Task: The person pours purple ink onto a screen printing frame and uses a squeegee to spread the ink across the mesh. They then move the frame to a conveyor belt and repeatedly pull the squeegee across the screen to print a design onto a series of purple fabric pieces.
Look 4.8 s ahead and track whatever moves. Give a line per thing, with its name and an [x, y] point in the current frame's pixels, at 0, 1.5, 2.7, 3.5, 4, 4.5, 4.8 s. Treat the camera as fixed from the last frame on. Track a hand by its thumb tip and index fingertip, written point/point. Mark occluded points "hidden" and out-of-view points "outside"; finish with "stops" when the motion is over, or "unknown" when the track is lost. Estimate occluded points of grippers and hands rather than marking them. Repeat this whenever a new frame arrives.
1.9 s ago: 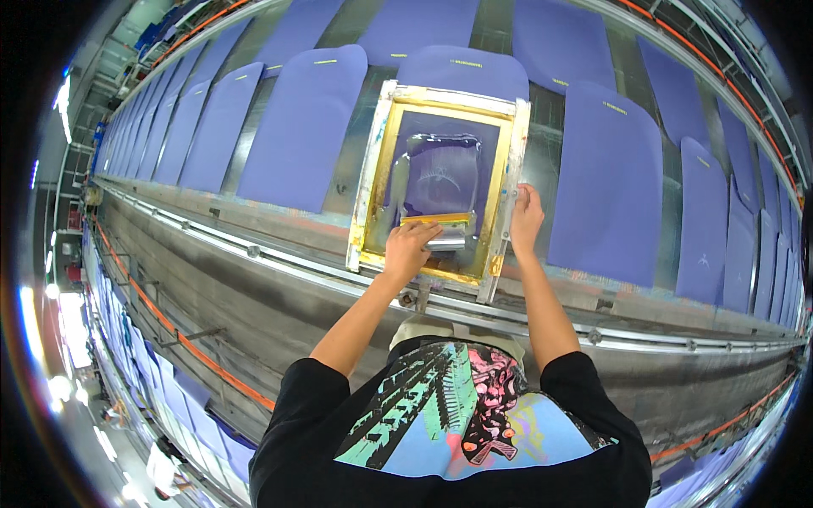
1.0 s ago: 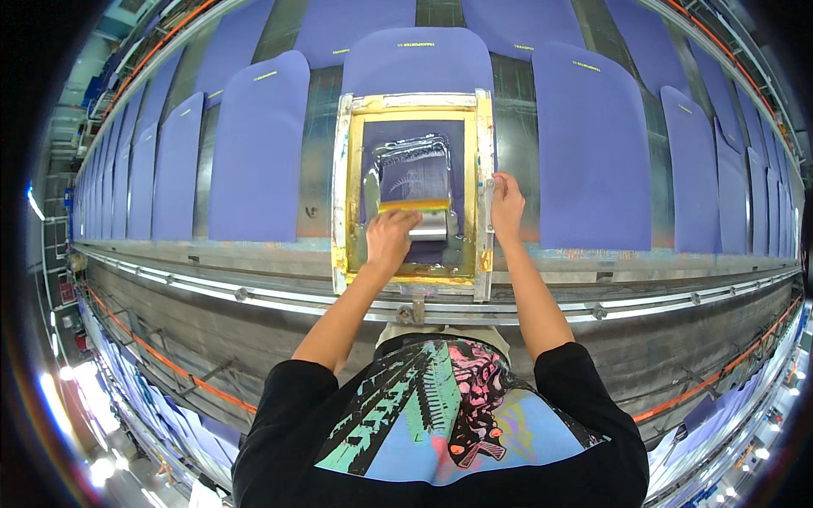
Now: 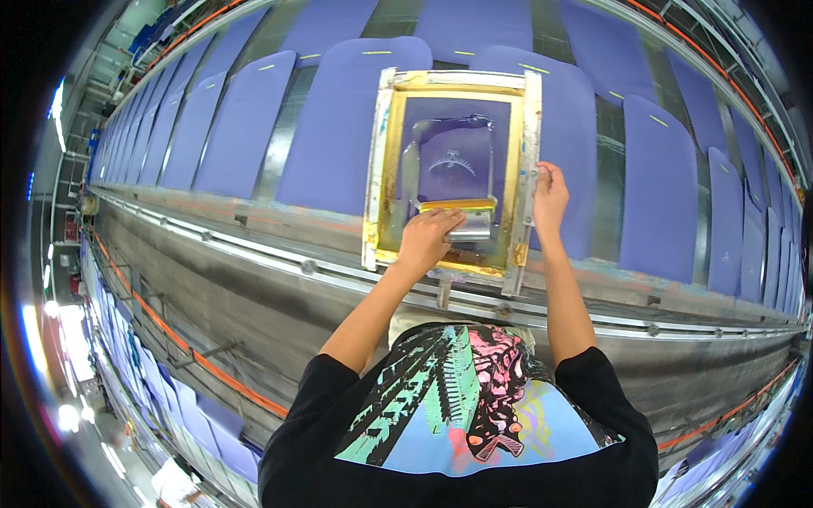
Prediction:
screen printing frame with yellow tape: [452, 175] [349, 169] [235, 161] [240, 163] [240, 164] [233, 158] [196, 159]
metal squeegee with yellow blade: [457, 218] [345, 150] [229, 194] [240, 158] [245, 136] [223, 191] [192, 187]
left hand: [443, 237]/[463, 216] [332, 159]/[346, 146] [224, 204]/[230, 191] [232, 164]/[240, 158] [237, 142]/[246, 134] [218, 200]/[223, 187] [188, 199]/[193, 185]
right hand: [543, 170]/[540, 167] [422, 162]/[423, 160] [276, 153]/[278, 151] [279, 154]/[283, 153] [278, 153]/[283, 153] [266, 139]/[270, 136] [221, 148]/[223, 146]

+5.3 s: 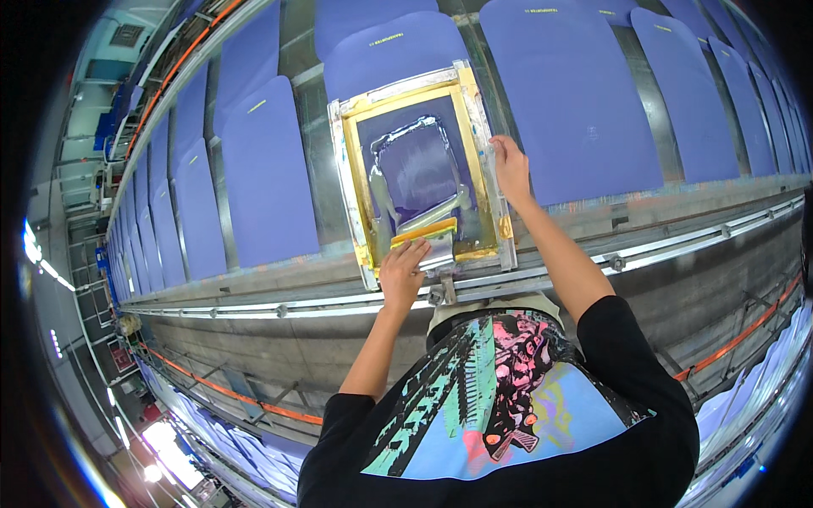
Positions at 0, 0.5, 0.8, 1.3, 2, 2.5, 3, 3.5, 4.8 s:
screen printing frame with yellow tape: [419, 175] [419, 174] [421, 169] [421, 173] [286, 210] [280, 219] [280, 216] [282, 217] [213, 246]
metal squeegee with yellow blade: [424, 246] [407, 148] [419, 195] [425, 195] [302, 247] [285, 259] [281, 230] [277, 206] [218, 283]
left hand: [417, 265]/[428, 243] [393, 161]/[403, 145] [403, 199]/[416, 182] [412, 205]/[425, 193] [302, 264]/[303, 244] [279, 273]/[282, 257] [274, 238]/[281, 226] [270, 214]/[277, 202] [216, 289]/[217, 280]
right hand: [497, 142]/[495, 140] [498, 145]/[496, 142] [499, 143]/[497, 141] [499, 141]/[496, 139] [342, 179]/[343, 177] [325, 189]/[326, 186] [326, 190]/[328, 186] [328, 190]/[331, 187] [232, 227]/[235, 224]

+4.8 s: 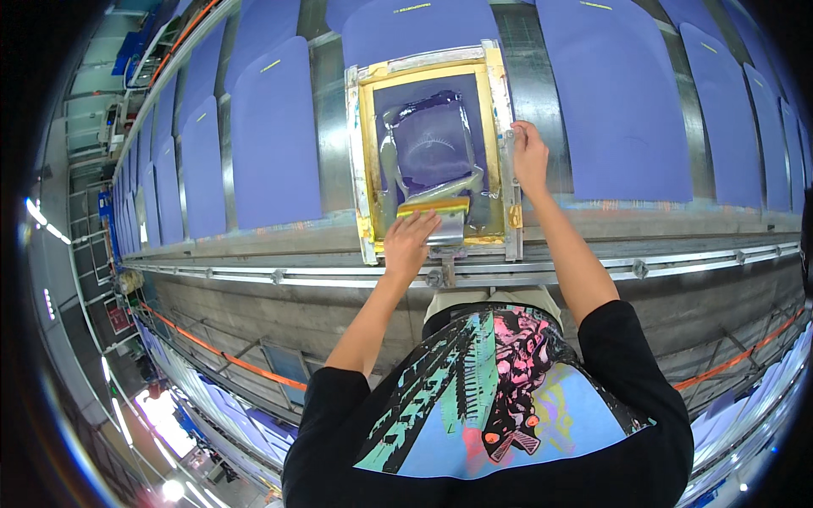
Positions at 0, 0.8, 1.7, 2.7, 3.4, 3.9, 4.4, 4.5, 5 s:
screen printing frame with yellow tape: [433, 152] [431, 152] [344, 156] [277, 189] [279, 184] [268, 184] [209, 208] [210, 208] [217, 208]
metal squeegee with yellow blade: [433, 221] [423, 142] [361, 208] [267, 162] [274, 162] [274, 222] [216, 238] [215, 239] [210, 196]
left hand: [418, 232]/[435, 213] [413, 154]/[424, 136] [352, 228]/[360, 205] [262, 178]/[270, 163] [267, 173]/[275, 160] [272, 238]/[273, 221] [216, 248]/[215, 235] [216, 251]/[215, 238] [207, 206]/[211, 194]
right hand: [517, 127]/[514, 125] [518, 129]/[515, 127] [422, 125]/[420, 122] [323, 159]/[327, 156] [326, 160]/[329, 158] [302, 154]/[306, 151] [231, 191]/[233, 189] stops

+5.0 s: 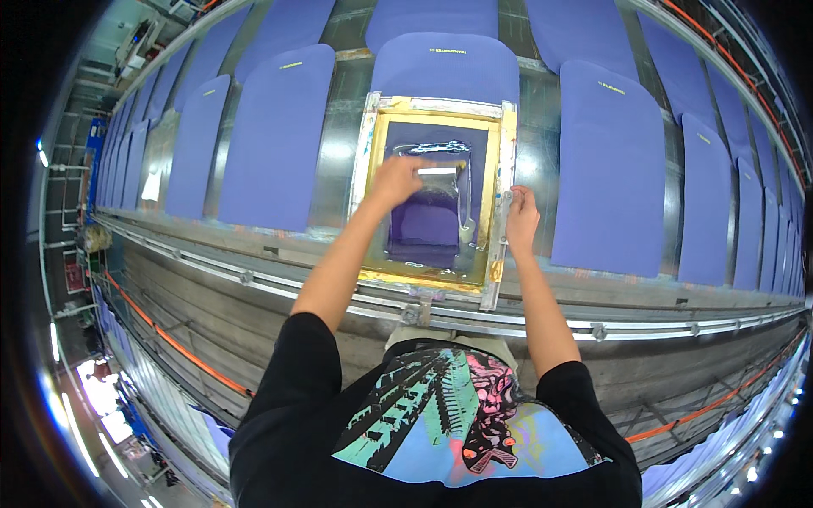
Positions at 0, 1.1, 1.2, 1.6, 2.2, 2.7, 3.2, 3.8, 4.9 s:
screen printing frame with yellow tape: [432, 196] [431, 191] [415, 182] [291, 181] [275, 186] [274, 182] [277, 185] [201, 183] [198, 182]
metal squeegee with yellow blade: [431, 170] [430, 236] [415, 238] [285, 224] [269, 200] [265, 207] [271, 199] [200, 212] [195, 189]
left hand: [414, 184]/[430, 168] [415, 254]/[433, 233] [399, 257]/[416, 233] [279, 236]/[287, 217] [262, 213]/[271, 197] [259, 210]/[268, 202] [264, 205]/[275, 196] [197, 224]/[200, 208] [191, 193]/[196, 188]
right hand: [518, 192]/[515, 191] [520, 180]/[518, 177] [505, 173]/[502, 169] [354, 169]/[354, 167] [330, 174]/[332, 172] [329, 174]/[332, 172] [333, 174]/[334, 172] [231, 170]/[233, 167] [225, 176]/[228, 174]

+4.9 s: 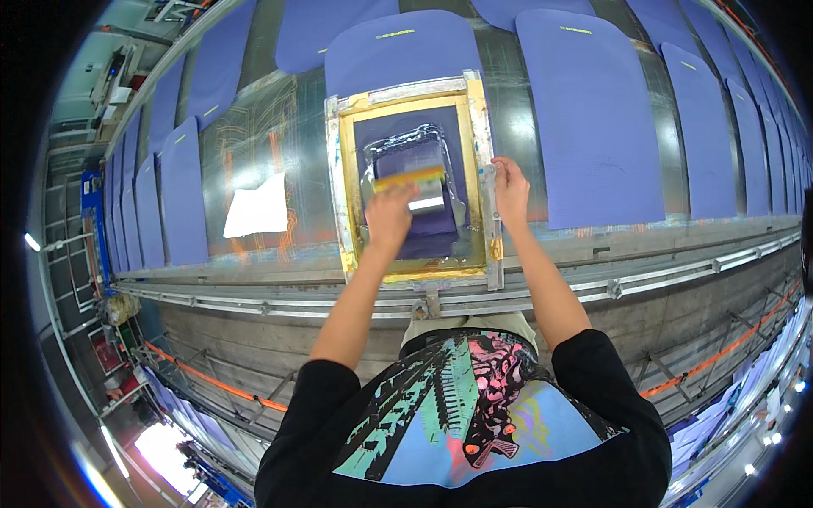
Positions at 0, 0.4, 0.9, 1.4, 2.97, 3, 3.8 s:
screen printing frame with yellow tape: [413, 180] [411, 184] [403, 181] [249, 205] [209, 226] stops
metal squeegee with yellow blade: [412, 192] [403, 150] [412, 237] [264, 249] [196, 213] [195, 207] [205, 235]
left hand: [400, 202]/[415, 190] [391, 159]/[404, 145] [405, 258]/[414, 234] [265, 265]/[260, 246] [192, 220]/[196, 212] [192, 217]/[195, 209] [201, 241]/[205, 234]
right hand: [499, 164]/[495, 161] [498, 163]/[494, 160] [493, 150]/[489, 148] [281, 169]/[282, 163] [231, 210]/[233, 206] stops

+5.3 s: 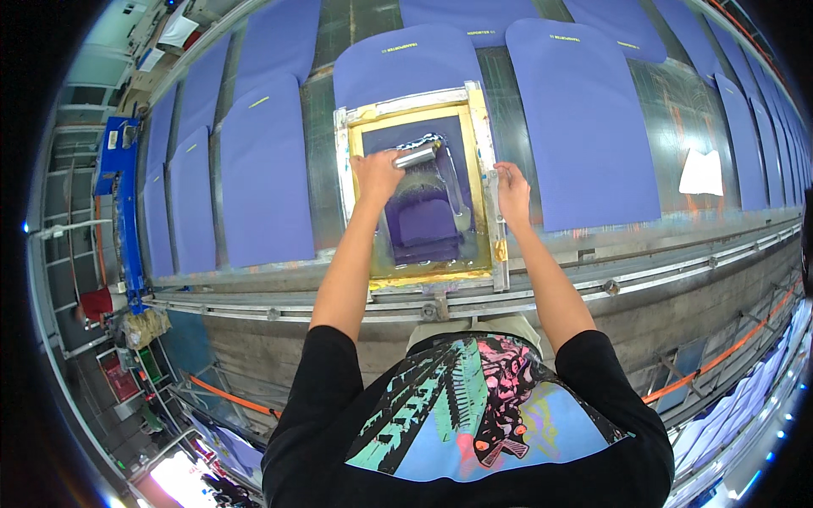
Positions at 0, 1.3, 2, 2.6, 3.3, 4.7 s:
screen printing frame with yellow tape: [419, 190] [370, 189] [294, 212] [295, 208] [296, 209] [285, 206]
metal squeegee with yellow blade: [409, 156] [388, 240] [299, 269] [295, 217] [297, 237] [271, 196]
left hand: [398, 174]/[409, 156] [379, 263]/[386, 238] [294, 287]/[298, 269] [287, 229]/[295, 217] [291, 244]/[301, 235] [265, 207]/[272, 194]
right hand: [504, 170]/[500, 168] [452, 161]/[451, 159] [349, 188]/[349, 185] [351, 189]/[352, 187] [353, 187]/[354, 185] [336, 184]/[337, 182]

